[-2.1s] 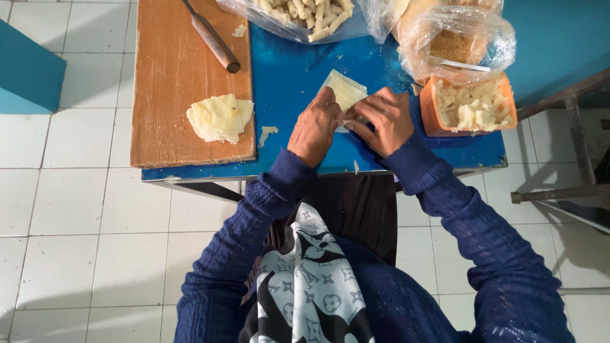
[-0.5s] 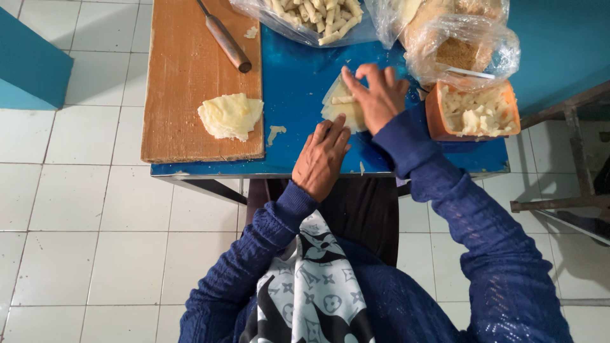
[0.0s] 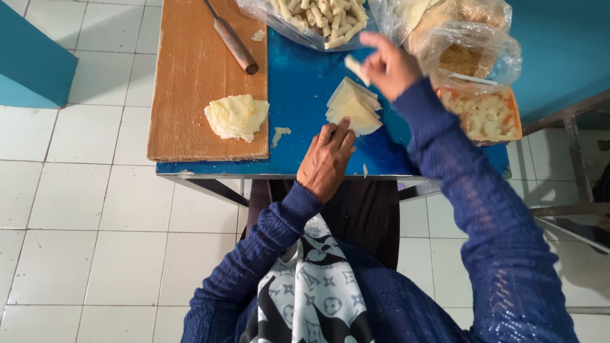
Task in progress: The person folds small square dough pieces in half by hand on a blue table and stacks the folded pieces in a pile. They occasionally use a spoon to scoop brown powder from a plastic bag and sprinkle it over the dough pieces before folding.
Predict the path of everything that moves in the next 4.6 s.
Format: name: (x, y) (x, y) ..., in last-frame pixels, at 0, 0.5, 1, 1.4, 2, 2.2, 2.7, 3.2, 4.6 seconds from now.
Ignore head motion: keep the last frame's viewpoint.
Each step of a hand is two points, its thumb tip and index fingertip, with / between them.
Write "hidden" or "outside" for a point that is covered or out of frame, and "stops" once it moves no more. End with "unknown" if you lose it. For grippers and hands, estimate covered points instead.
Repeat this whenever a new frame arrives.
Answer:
white plastic spoon: (471, 79) (471, 79) (461, 79) (471, 62) (477, 67) (476, 75) (484, 85) (400, 106) (469, 79)
left hand: (350, 151)/(351, 133) (349, 151)/(355, 132) (344, 149)/(349, 131) (343, 149)/(349, 131) (341, 148)/(347, 130) (335, 137)/(331, 120) (335, 132)/(324, 119) (334, 129)/(327, 123) (342, 125)/(340, 112)
right hand: (351, 59)/(349, 21) (455, 24)/(455, 20) (468, 75)/(473, 75) (491, 59)/(489, 69) (494, 70)/(493, 69) (497, 81)/(498, 79) (510, 95)/(508, 93) (427, 114)/(427, 108) (416, 108)/(413, 101)

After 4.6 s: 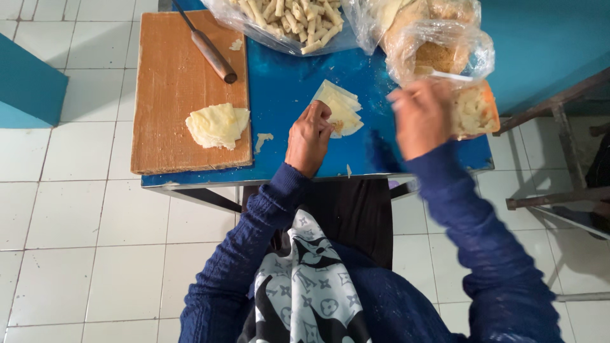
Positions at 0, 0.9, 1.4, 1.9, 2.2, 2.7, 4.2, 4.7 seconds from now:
left hand: (330, 128)/(326, 115) (339, 141)/(334, 119) (329, 121)/(331, 119) (327, 118)/(330, 115) (330, 116)/(328, 115) (332, 114)/(328, 114) (335, 125)/(331, 114) (327, 130)/(327, 110)
right hand: (401, 106)/(398, 99) (353, 128)/(350, 124) (348, 115)/(345, 110) (343, 122)/(343, 117) (339, 127)/(342, 120) (333, 126)/(342, 120) (342, 118)/(341, 111) (346, 119)/(340, 112)

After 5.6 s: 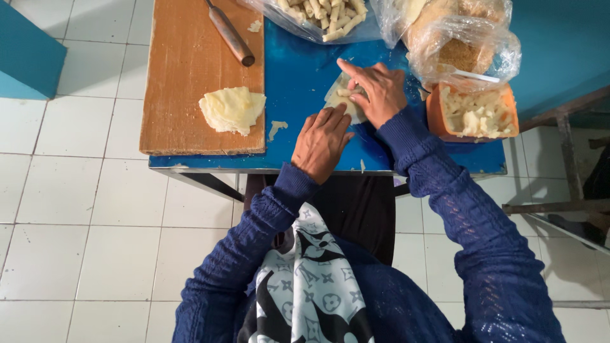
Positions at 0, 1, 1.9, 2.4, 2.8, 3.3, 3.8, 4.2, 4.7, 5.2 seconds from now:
white plastic spoon: (472, 75) (472, 75) (459, 59) (461, 55) (444, 85) (367, 112) (371, 108) (371, 111) (456, 78) (463, 74)
left hand: (351, 136)/(348, 116) (352, 139)/(357, 121) (348, 139)/(352, 122) (341, 130)/(343, 113) (333, 119)/(318, 103) (327, 115)/(316, 103) (328, 105)/(326, 102) (329, 108)/(326, 106) (335, 109)/(334, 105) (338, 115)/(337, 99)
right hand: (348, 95)/(337, 57) (464, 4)/(457, 11) (473, 53)/(468, 54) (473, 55)/(468, 49) (460, 93)/(453, 82) (386, 121)/(379, 114) (386, 121)/(380, 111) (395, 126)/(383, 115) (480, 95)/(472, 91) (376, 115)/(378, 106)

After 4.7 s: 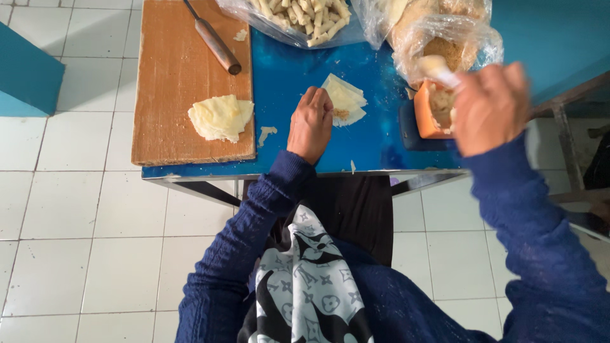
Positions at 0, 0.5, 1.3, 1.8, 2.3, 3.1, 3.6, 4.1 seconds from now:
left hand: (327, 112)/(326, 108) (331, 117)/(329, 102) (340, 129)/(337, 103) (331, 105)/(333, 104) (332, 110)/(334, 103) (333, 109)/(334, 100) (340, 109)/(334, 102) (337, 106)/(333, 100)
right hand: (470, 91)/(462, 87) (369, 115)/(370, 107) (353, 118)/(352, 113) (347, 100)/(351, 98) (345, 111)/(346, 104) (343, 108)/(345, 104) (342, 109)/(348, 104) (341, 105)/(346, 97)

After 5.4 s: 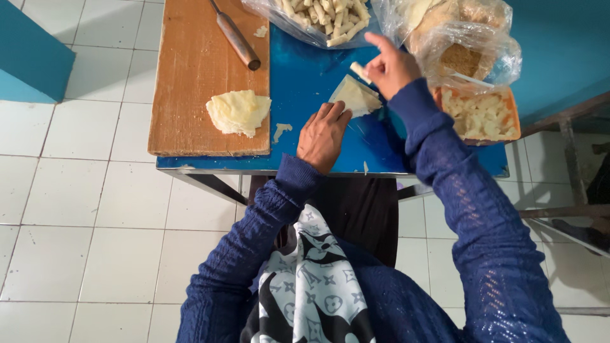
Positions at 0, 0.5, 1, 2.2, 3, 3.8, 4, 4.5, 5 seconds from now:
white plastic spoon: (469, 78) (461, 77) (455, 76) (465, 79) (362, 147) (481, 69) (472, 81) stops
thin dough wrapper: hidden (356, 98) (358, 99) (345, 140) stops
small stack of dough wrappers: (356, 97) (356, 97) (360, 97) (351, 139) (354, 133) stops
left hand: (340, 127)/(348, 110) (339, 102)/(325, 85) (349, 88)/(346, 80) (329, 145)/(329, 114) (328, 149)/(323, 124) (334, 143)/(330, 118) (336, 143)/(333, 120) (333, 154)/(333, 137) (335, 158)/(334, 142)

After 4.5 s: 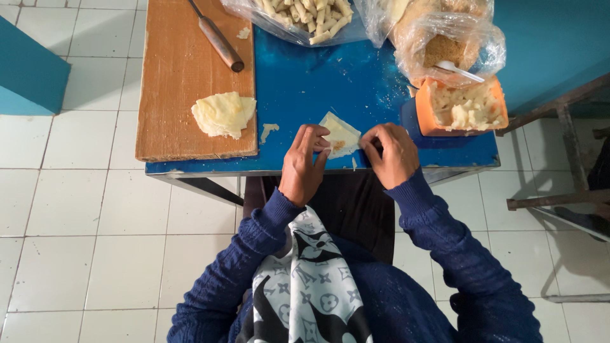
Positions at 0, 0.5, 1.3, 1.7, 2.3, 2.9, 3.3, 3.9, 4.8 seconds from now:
left hand: (325, 151)/(324, 135) (328, 155)/(326, 139) (334, 152)/(334, 141) (331, 133)/(329, 132) (323, 141)/(330, 136) (327, 144)/(330, 137) (324, 137)/(329, 136) (334, 147)/(332, 136) (331, 135)/(328, 136)
right hand: (363, 143)/(369, 142) (359, 141)/(360, 138) (346, 134)/(350, 133) (344, 133)/(343, 132) (338, 137)/(343, 136) (335, 140)/(343, 135) (334, 138)/(344, 136) (340, 141)/(342, 135) (337, 140)/(341, 131)

